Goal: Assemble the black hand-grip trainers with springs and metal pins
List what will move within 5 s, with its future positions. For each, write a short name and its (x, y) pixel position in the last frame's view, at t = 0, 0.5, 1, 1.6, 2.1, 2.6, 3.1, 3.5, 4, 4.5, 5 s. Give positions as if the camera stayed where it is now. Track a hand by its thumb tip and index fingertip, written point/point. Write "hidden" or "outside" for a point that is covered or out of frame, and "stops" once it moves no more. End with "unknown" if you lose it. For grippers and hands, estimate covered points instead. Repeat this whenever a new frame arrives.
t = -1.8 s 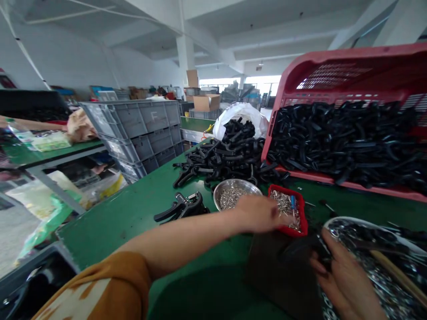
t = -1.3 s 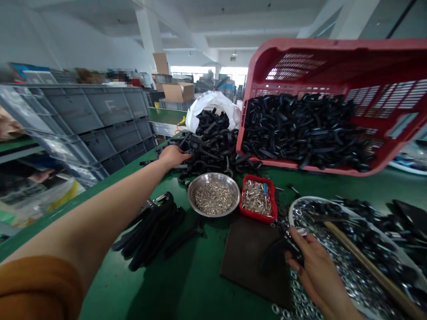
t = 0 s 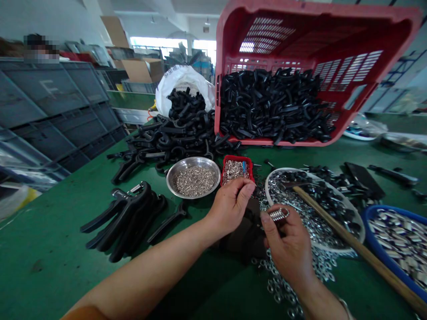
black grip handle with spring: (266, 226) (248, 225) (243, 227) (236, 217) (235, 214) (232, 205) (232, 205) (232, 205) (232, 205) (232, 205) (232, 210)
black plastic grip handle: (245, 213) (239, 222) (240, 226) (235, 219) (234, 222) (222, 221) (222, 221) (222, 221) (222, 221) (222, 221) (228, 223)
left hand: (251, 185)/(254, 189) (248, 195)/(248, 210) (251, 200)/(250, 212) (256, 239)/(244, 190) (246, 248)/(254, 203) (232, 182)/(230, 180) (239, 180)/(240, 179) (237, 201)/(236, 202) (240, 207)/(235, 206) (241, 211)/(236, 210) (245, 241)/(238, 211)
right hand: (263, 215)/(267, 215) (248, 220)/(245, 210) (242, 221)/(237, 223) (245, 197)/(234, 205) (237, 180)/(236, 180) (241, 176)/(237, 175) (255, 202)/(256, 209) (255, 209)/(259, 218) (253, 210)/(260, 219) (254, 209)/(257, 215) (249, 209)/(254, 210)

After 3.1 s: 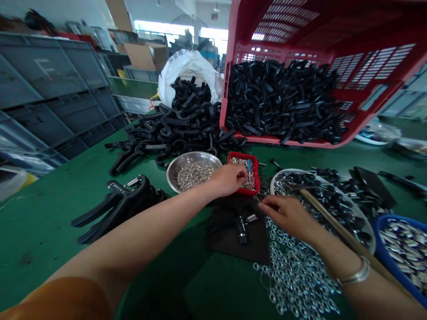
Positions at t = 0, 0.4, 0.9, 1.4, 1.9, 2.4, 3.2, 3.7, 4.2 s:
black grip handle with spring: (240, 208) (240, 208) (240, 208) (240, 208) (242, 216) (245, 217) (246, 220) (237, 222) (234, 212)
black plastic grip handle: (225, 224) (225, 224) (225, 224) (225, 224) (234, 228) (237, 226) (237, 229) (232, 229) (235, 235)
wooden-handled hammer: (340, 229) (340, 229) (340, 229) (340, 229) (340, 229) (340, 229) (304, 248) (288, 256) hidden
left hand: (245, 179)/(246, 178) (243, 202)/(241, 203) (245, 209)/(239, 207) (246, 213)/(240, 211) (250, 246)/(243, 212) (249, 250)/(246, 202) (249, 250)/(245, 202) (247, 251)/(244, 203) (247, 243)/(241, 209)
right hand: (261, 204)/(262, 211) (261, 211)/(264, 222) (259, 212)/(265, 222) (259, 212)/(262, 217) (255, 211)/(259, 212) (289, 229)/(285, 210) unknown

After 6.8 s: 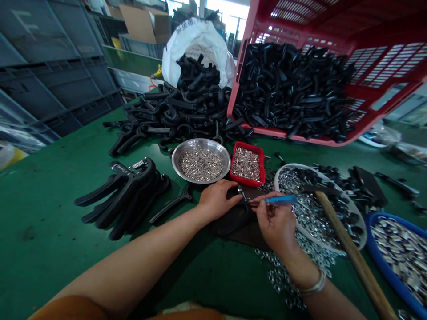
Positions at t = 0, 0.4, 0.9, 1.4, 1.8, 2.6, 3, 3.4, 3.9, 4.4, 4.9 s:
small blue-handled metal tool: (272, 201) (276, 199) (274, 198) (277, 197) (269, 195) (276, 199) (274, 195) (263, 193) (272, 198) (258, 191) (273, 196)
right hand: (260, 199)/(265, 197) (264, 197)/(269, 195) (261, 197)/(267, 194) (267, 194)/(273, 193) (261, 194)/(267, 192) (267, 196)/(273, 196) (261, 194)/(269, 193) (255, 194)/(260, 192) (259, 197)/(267, 194) (253, 193)/(256, 191) (259, 197)/(264, 194)

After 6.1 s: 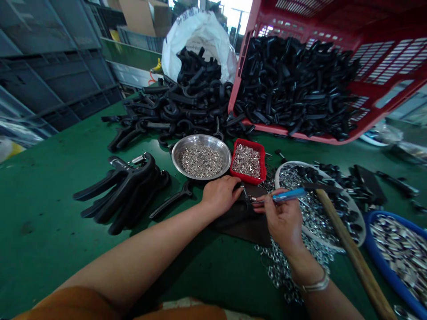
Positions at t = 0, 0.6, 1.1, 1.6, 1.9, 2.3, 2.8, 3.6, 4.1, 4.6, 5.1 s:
black plastic grip handle: (238, 188) (237, 187) (239, 201) stops
small blue-handled metal tool: (278, 197) (259, 190) (263, 157) (249, 155) stops
left hand: (242, 188)/(239, 181) (241, 188)/(240, 182) (215, 170)/(210, 168) (206, 164)/(205, 163) (207, 160)/(203, 160) (215, 162)/(215, 161) (243, 194)/(244, 194) (243, 193)/(243, 193) (242, 193)/(242, 193) (244, 194)/(241, 194) (248, 194)/(247, 194)
right hand: (264, 197)/(270, 196) (253, 194)/(253, 190) (255, 159)/(260, 161) (212, 163)/(211, 161) (208, 159)/(208, 160) (229, 161)/(226, 162) (269, 199)/(262, 195) (271, 202)/(265, 198) (267, 203)/(261, 201) (268, 206)/(261, 202) (268, 206)/(265, 199)

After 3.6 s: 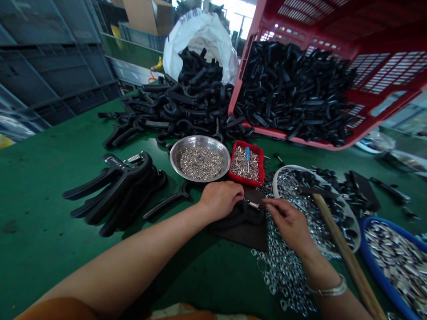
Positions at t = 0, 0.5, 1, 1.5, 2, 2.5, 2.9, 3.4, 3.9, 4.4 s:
black plastic grip handle: (240, 204) (240, 204) (240, 204) (240, 204) (240, 204) (240, 204) (240, 204) (240, 204) (241, 209) (252, 212)
left hand: (242, 196)/(241, 196) (241, 197)/(240, 196) (242, 197)/(239, 197) (247, 198)/(245, 197) (257, 186)/(250, 198) (257, 186)/(251, 197) (240, 185)/(245, 185) (235, 187)/(239, 184) (245, 204)/(243, 202) (246, 203)/(246, 203)
right hand: (269, 206)/(263, 202) (265, 207)/(259, 204) (266, 210)/(259, 206) (266, 210)/(263, 203) (257, 197)/(252, 194) (256, 197)/(253, 196) (251, 209)/(249, 208) (249, 211)/(246, 209) (252, 224)/(246, 211) (259, 235)/(251, 218)

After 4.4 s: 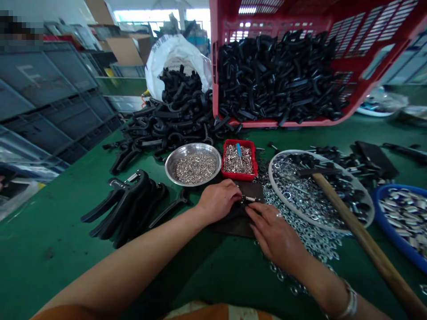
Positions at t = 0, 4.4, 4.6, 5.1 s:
black grip handle with spring: (241, 212) (111, 190) hidden hidden
black plastic grip handle: (238, 203) (89, 200) hidden hidden
bunch of assembled black hand-grips: (125, 207) (129, 202) (122, 206) (117, 190)
left hand: (239, 196)/(240, 197) (111, 182)/(111, 195) (116, 186)/(118, 204) (103, 198)/(115, 199)
right hand: (256, 225)/(246, 210) (203, 217)/(202, 197) (122, 192)/(130, 192) (95, 197)/(111, 188)

